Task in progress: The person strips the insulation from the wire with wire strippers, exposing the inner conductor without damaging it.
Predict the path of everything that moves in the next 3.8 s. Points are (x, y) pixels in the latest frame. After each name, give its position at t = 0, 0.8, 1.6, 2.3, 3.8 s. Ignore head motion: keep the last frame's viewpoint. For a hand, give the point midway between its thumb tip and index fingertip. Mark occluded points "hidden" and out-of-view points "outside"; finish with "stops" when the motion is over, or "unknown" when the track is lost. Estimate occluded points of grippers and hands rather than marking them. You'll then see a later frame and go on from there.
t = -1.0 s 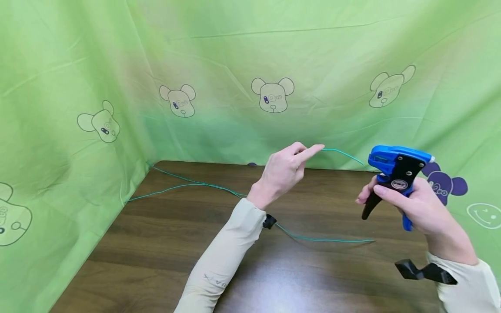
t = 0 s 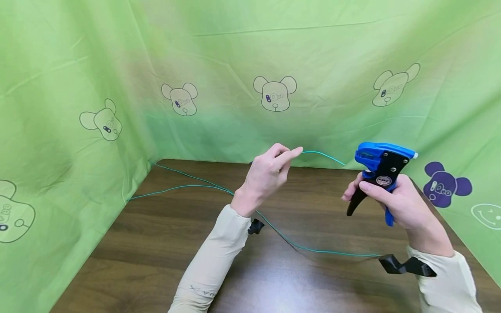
blue and black wire stripper: (381, 174) (361, 171) (343, 172) (336, 174) (335, 175)
left hand: (308, 153) (285, 154) (284, 157) (286, 158) (291, 161)
right hand: (372, 184) (352, 183) (335, 186) (330, 187) (330, 189)

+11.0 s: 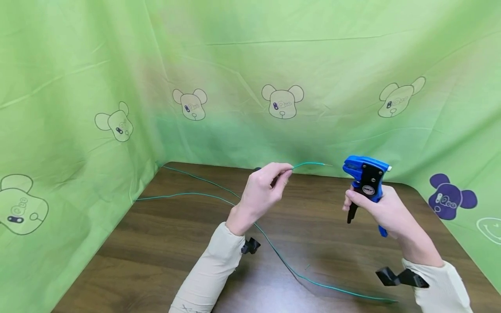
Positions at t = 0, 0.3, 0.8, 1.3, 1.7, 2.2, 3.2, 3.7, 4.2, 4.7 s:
blue and black wire stripper: (368, 184) (369, 188) (382, 190) (391, 192) (396, 196) (392, 203) (393, 222) (389, 227) (389, 230) (389, 232)
green insulated wire: (239, 197) (245, 197) (261, 197) (278, 206) (281, 206) (285, 203) (284, 199) stops
left hand: (305, 172) (312, 177) (327, 191) (344, 204) (355, 218) (362, 231) (348, 248) (348, 249) (348, 250) (336, 240)
right hand: (361, 196) (366, 199) (380, 200) (395, 202) (404, 207) (400, 211) (407, 223) (404, 228) (404, 232) (403, 232)

